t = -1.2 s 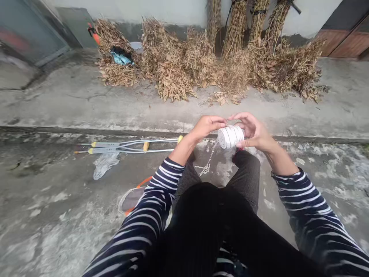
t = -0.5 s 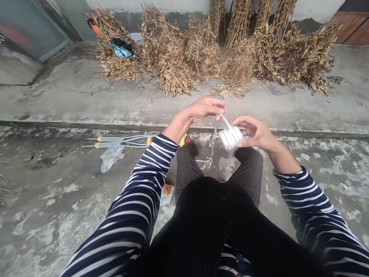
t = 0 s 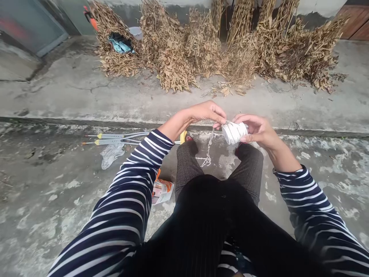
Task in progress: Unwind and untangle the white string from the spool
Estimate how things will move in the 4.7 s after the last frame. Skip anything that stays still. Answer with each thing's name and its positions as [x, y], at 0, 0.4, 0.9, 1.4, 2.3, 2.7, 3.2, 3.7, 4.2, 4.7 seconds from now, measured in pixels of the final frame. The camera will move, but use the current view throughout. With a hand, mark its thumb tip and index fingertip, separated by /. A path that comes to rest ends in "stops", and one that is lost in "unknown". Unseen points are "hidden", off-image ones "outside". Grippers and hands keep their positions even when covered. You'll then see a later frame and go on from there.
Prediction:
spool of white string: [234, 132] [233, 134] [232, 136] [237, 131] [247, 118] [243, 110] [243, 108] [242, 106] [241, 107] [234, 113]
loose tangled white string: [209, 147] [210, 147] [210, 146] [214, 148] [214, 151] [224, 148] [212, 149] [216, 150] stops
left hand: [227, 125]/[224, 126] [226, 122]/[222, 124] [227, 121]/[224, 124] [226, 124]/[226, 125] [236, 136]/[236, 133] [237, 125]/[237, 127] [234, 126]/[234, 123] [228, 119]/[229, 123] [228, 120]/[231, 122] [228, 122]/[228, 124]
right hand: [239, 142]/[237, 126] [237, 142]/[237, 128] [237, 143]/[232, 123] [241, 137]/[238, 121] [254, 123]/[247, 102] [246, 114]/[244, 101] [245, 109]/[244, 98] [242, 108]/[242, 98] [241, 110]/[241, 99] [237, 116]/[236, 102]

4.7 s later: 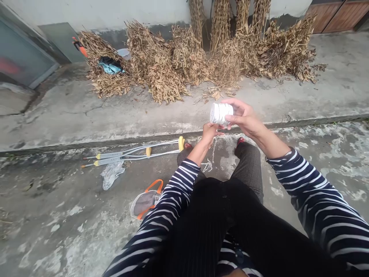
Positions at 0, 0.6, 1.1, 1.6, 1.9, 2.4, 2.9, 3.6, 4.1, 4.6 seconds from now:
spool of white string: [221, 114] [228, 111] [229, 115] [225, 107] [227, 106] [223, 104] [216, 131] [216, 138] [221, 149] [228, 137]
loose tangled white string: [214, 152] [216, 151] [218, 154] [223, 159] [220, 156] [214, 156] [206, 153] [209, 155] [201, 156] [222, 159]
left hand: [220, 123]/[221, 125] [220, 147]/[222, 148] [222, 148]/[222, 147] [229, 155]/[228, 152] [224, 152]/[224, 146] [218, 149]/[223, 152] [209, 124]/[213, 126] [211, 119]/[211, 123] [209, 136]/[205, 133] [221, 130]/[222, 129]
right hand: [223, 117]/[222, 104] [223, 118]/[226, 107] [224, 122]/[226, 111] [220, 116]/[224, 102] [222, 114]/[226, 100] [219, 113]/[221, 98] [215, 138]/[213, 126] [218, 144]/[213, 134] [225, 153]/[216, 147] [233, 137]/[226, 130]

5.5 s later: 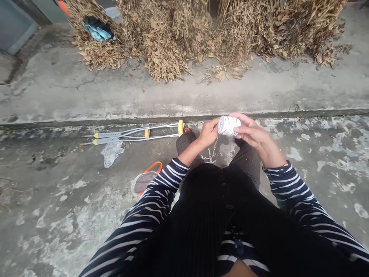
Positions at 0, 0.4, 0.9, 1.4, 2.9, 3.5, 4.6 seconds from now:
spool of white string: [229, 125] [230, 109] [241, 93] [252, 70] [228, 111] [236, 106] [235, 105]
loose tangled white string: [214, 147] [209, 139] [210, 137] [211, 131] [216, 137] [208, 139] [217, 137]
left hand: [225, 124]/[227, 123] [227, 100]/[228, 100] [235, 100]/[233, 106] [226, 101]/[224, 108] [222, 111]/[221, 114] [221, 113]/[221, 115] [228, 114]/[230, 113]
right hand: [232, 130]/[229, 116] [231, 113]/[226, 98] [246, 98]/[240, 78] [254, 82]/[251, 52] [231, 113]/[228, 101] [239, 111]/[236, 95] [237, 107]/[238, 103]

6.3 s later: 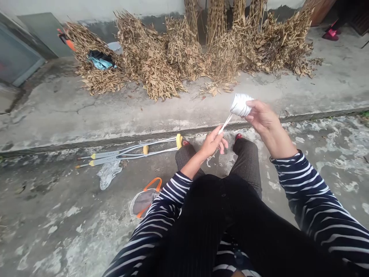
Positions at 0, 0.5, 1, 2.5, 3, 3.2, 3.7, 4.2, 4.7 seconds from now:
spool of white string: [242, 105] [238, 109] [227, 119] hidden hidden hidden [261, 48] [236, 82] [234, 92]
loose tangled white string: [217, 150] [216, 148] [214, 153] [210, 110] [209, 129] [202, 114] [207, 141] [210, 140] [217, 141]
left hand: [224, 132]/[225, 125] [226, 133]/[228, 131] [225, 128]/[226, 133] [223, 66]/[228, 73] [208, 112]/[210, 113] [206, 99]/[209, 100] [209, 141]/[212, 137] [235, 91]/[233, 104] [229, 108]/[230, 114]
right hand: [244, 104]/[247, 103] [240, 109]/[240, 104] [225, 126]/[224, 113] unknown

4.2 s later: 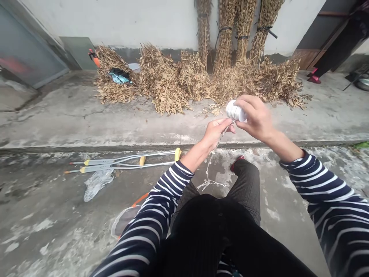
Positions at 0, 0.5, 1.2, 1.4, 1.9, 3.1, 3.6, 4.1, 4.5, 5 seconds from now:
spool of white string: [237, 111] [235, 118] [233, 118] [232, 120] [233, 129] [237, 132] [244, 125] [241, 119] stops
loose tangled white string: [211, 158] [217, 159] [219, 162] [218, 163] [217, 173] [218, 169] [211, 172] [200, 164] [216, 170] [218, 170]
left hand: [236, 118]/[233, 127] [230, 130]/[231, 136] [233, 132]/[230, 134] [229, 139]/[227, 140] [220, 150]/[223, 157] [227, 148]/[226, 147] [220, 164]/[217, 168] [210, 140]/[208, 142] [236, 141]/[234, 138] [231, 142]/[229, 144]
right hand: [231, 122]/[231, 105] [230, 128]/[231, 113] [228, 125]/[230, 109] [227, 128]/[228, 113] [228, 136]/[232, 121] [233, 138]/[237, 126] [238, 134]/[246, 120] [237, 129]/[242, 113] [235, 129]/[237, 114] [234, 128]/[239, 113]

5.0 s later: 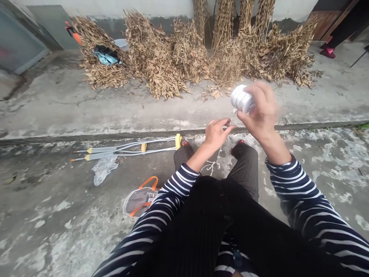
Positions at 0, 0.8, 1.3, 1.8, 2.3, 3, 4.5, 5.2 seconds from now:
spool of white string: [243, 99] [241, 101] [234, 111] [232, 113] [236, 109] [231, 116] [232, 118] [229, 130]
loose tangled white string: [219, 154] [220, 156] [222, 153] [213, 151] [222, 154] [216, 154] [216, 161] [216, 164]
left hand: [233, 126]/[230, 128] [242, 133]/[242, 139] [229, 136]/[228, 136] [223, 126]/[220, 128] [226, 126]/[227, 130] [222, 130]/[223, 133] [231, 135]/[232, 138] [225, 143]/[223, 145]
right hand: [236, 110]/[242, 91] [236, 114]/[240, 96] [231, 120]/[235, 105] [229, 120]/[231, 106] [232, 116]/[237, 101] [230, 124]/[231, 112] [230, 126]/[230, 113] [227, 136]/[229, 125]

